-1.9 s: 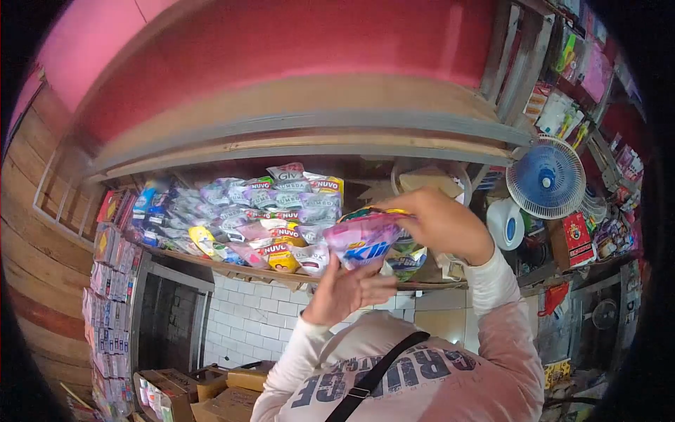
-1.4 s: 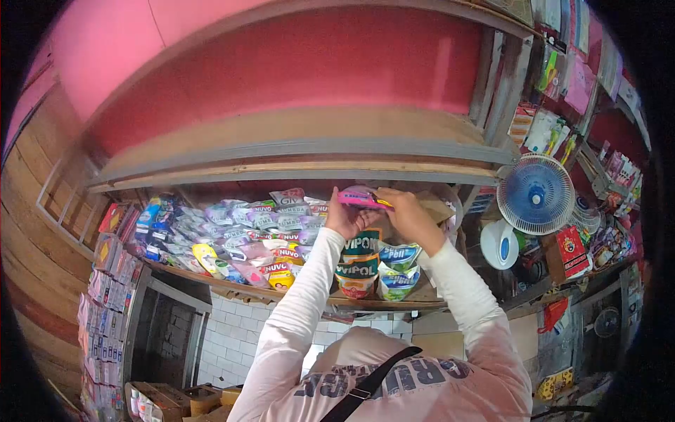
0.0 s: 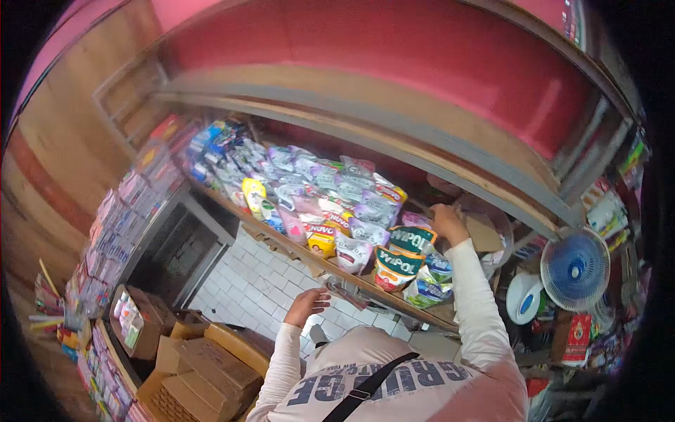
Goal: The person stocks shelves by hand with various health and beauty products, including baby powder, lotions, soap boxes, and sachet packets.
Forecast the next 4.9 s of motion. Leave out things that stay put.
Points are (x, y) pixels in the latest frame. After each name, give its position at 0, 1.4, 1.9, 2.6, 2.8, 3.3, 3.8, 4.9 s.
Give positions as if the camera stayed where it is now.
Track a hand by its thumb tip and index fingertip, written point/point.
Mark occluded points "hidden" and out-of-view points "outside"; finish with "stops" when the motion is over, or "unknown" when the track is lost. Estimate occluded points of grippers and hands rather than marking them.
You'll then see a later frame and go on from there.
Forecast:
purple and white box: hidden (125, 322) (125, 322) (125, 322) (125, 322) (121, 326) (113, 299) (141, 203)
green and white box: hidden (132, 336) (132, 336) (132, 336) (129, 338) (129, 340) (117, 318) (128, 230)
left hand: (317, 291)/(326, 291) (231, 345)/(233, 350) (171, 320)/(177, 328) (121, 312)/(131, 339) (122, 314)/(129, 340) (124, 319)/(128, 345) (112, 303)/(113, 320) (117, 229)/(121, 228)
right hand: (429, 221)/(432, 210) (241, 314)/(240, 308) (201, 279)/(200, 275) (181, 259)/(182, 255) (175, 255)/(176, 250) (169, 254)/(171, 250) (142, 263)/(146, 264) (137, 201)/(140, 202)

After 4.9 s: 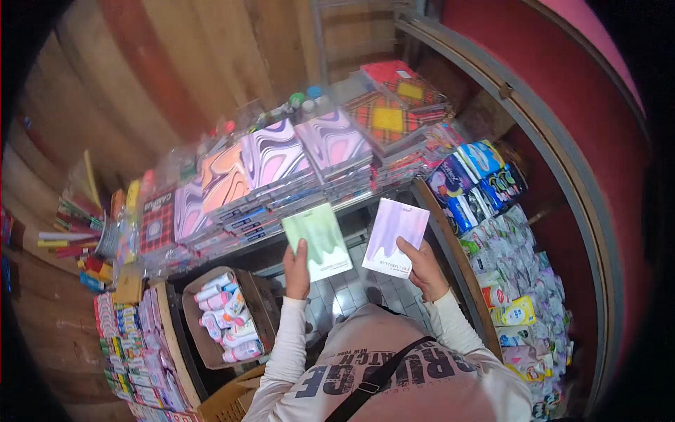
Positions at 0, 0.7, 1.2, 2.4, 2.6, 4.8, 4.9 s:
purple and white box: (395, 238) (412, 223) (439, 235) (444, 143) (451, 120) outside outside
green and white box: (317, 242) (334, 251) (355, 246) (385, 157) (381, 142) (268, 90) (273, 76)
left hand: (304, 242)/(310, 237) (346, 239)/(364, 255) (374, 233)/(384, 247) (404, 134)/(421, 142) (391, 119)/(413, 121) (270, 88)/(273, 86) (270, 65)/(271, 70)
right hand: (400, 240)/(393, 233) (432, 206)/(402, 213) (443, 225)/(417, 241) (461, 158)/(458, 136) (470, 130)/(464, 116) outside outside

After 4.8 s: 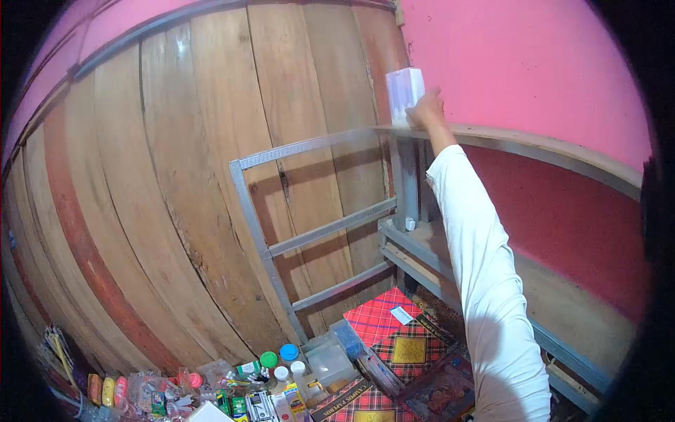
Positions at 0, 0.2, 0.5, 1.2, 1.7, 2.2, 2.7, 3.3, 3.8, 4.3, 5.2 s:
green and white box: (209, 415) (207, 409) (240, 356) (353, 266) (466, 74) (445, 95) (443, 94) stops
left hand: outside outside/(199, 413) (200, 358)/(224, 334) (298, 244)/(336, 236) (289, 295)/(325, 302) (273, 333)/(308, 343) (300, 353)/(317, 358) (296, 370)/(303, 370) (284, 382)/(288, 379) (288, 384)/(290, 378) (265, 407)/(267, 402)
right hand: (411, 108)/(439, 90) (402, 96)/(429, 78) (312, 269)/(311, 237) (396, 283)/(384, 246) (466, 93)/(486, 83) (450, 102)/(459, 92) (445, 108)/(450, 105) (440, 113)/(446, 109) (435, 109)/(442, 106) (412, 93)/(433, 97) (413, 113)/(428, 105)

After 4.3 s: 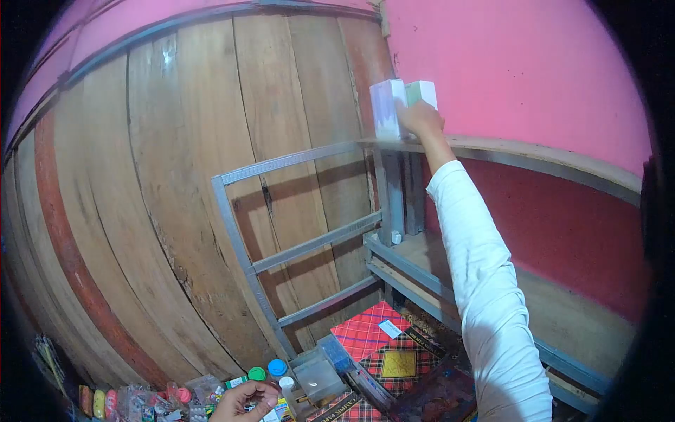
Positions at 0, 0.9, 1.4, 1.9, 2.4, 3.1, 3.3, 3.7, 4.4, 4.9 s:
left hand: (273, 402)/(275, 396) outside/(252, 419) outside unknown
right hand: (395, 105)/(417, 108) (396, 125)/(412, 117) (372, 179)/(394, 146) unknown

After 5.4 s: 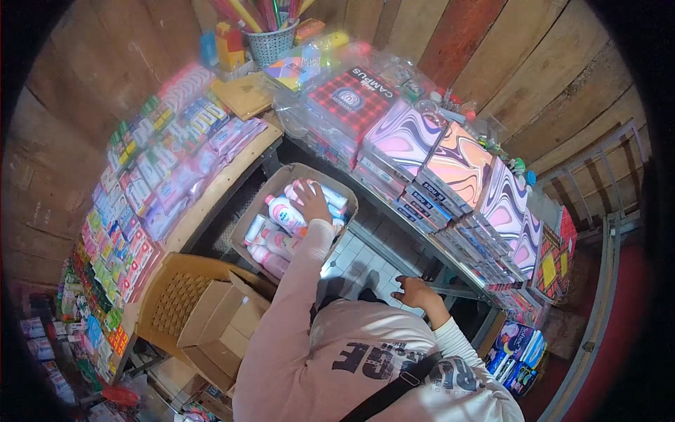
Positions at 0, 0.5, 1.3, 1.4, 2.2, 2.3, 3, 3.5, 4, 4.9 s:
large blue baby powder bottle: hidden (316, 201) (316, 201) (316, 201) (316, 201) (316, 200) (318, 192) (319, 184) (319, 183) (344, 161)
white powder bottle with pink cap and blue logo: (285, 214) (274, 209) (251, 233) stops
pale pink powder bottle with pink band: (299, 198) (295, 198) (280, 206) (269, 221) stops
small white and light blue bottle: (333, 196) (333, 196) (333, 196) (333, 196) (324, 192) (317, 195) (297, 234) (291, 247) (291, 248) hidden
left hand: (322, 208)/(310, 181) (290, 220)/(273, 214) (296, 207)/(264, 205) (288, 223)/(253, 222) (335, 192)/(316, 199) (328, 197)/(308, 202) (304, 250)/(283, 242) (294, 261)/(279, 260) (297, 256)/(286, 257) (320, 231)/(301, 234)
right hand: (393, 296)/(399, 279) (390, 281)/(395, 266) (388, 280)/(394, 264) (387, 279)/(392, 264) (396, 277)/(399, 263) (385, 264)/(387, 253) (334, 221)/(335, 209) (329, 209)/(329, 196) (325, 207)/(329, 200) (396, 190)/(366, 174)

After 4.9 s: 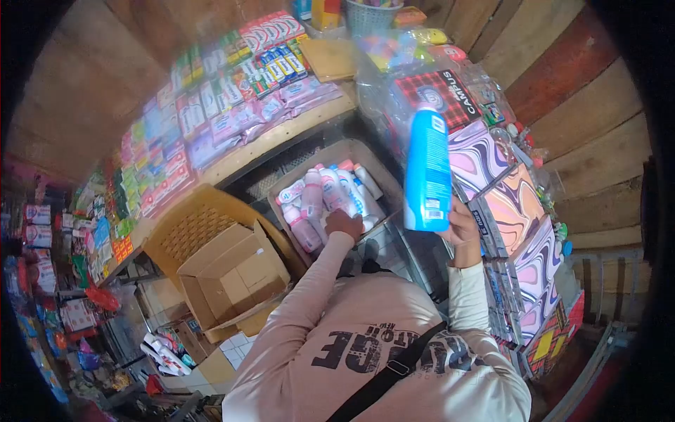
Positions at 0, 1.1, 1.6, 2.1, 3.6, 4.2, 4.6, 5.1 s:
large blue baby powder bottle: (428, 169) (395, 207) (415, 215) (412, 207) (378, 232) (394, 245) (408, 253) (420, 277)
pale pink powder bottle with pink band: (312, 195) (312, 195) (318, 184) (302, 207) (321, 218) stops
left hand: (359, 216)/(339, 211) (345, 236)/(326, 235) (337, 192)/(305, 183) (314, 212)/(284, 204) (309, 216)/(284, 203) (330, 204)/(304, 187) (319, 221)/(309, 222) (321, 230)/(303, 229)
right hand: (451, 209)/(428, 181) (418, 215)/(410, 206) (425, 227)/(419, 214) (423, 222)/(418, 211) (400, 237)/(398, 224) (406, 244)/(403, 230) (412, 253)/(411, 238) (417, 268)/(417, 251)

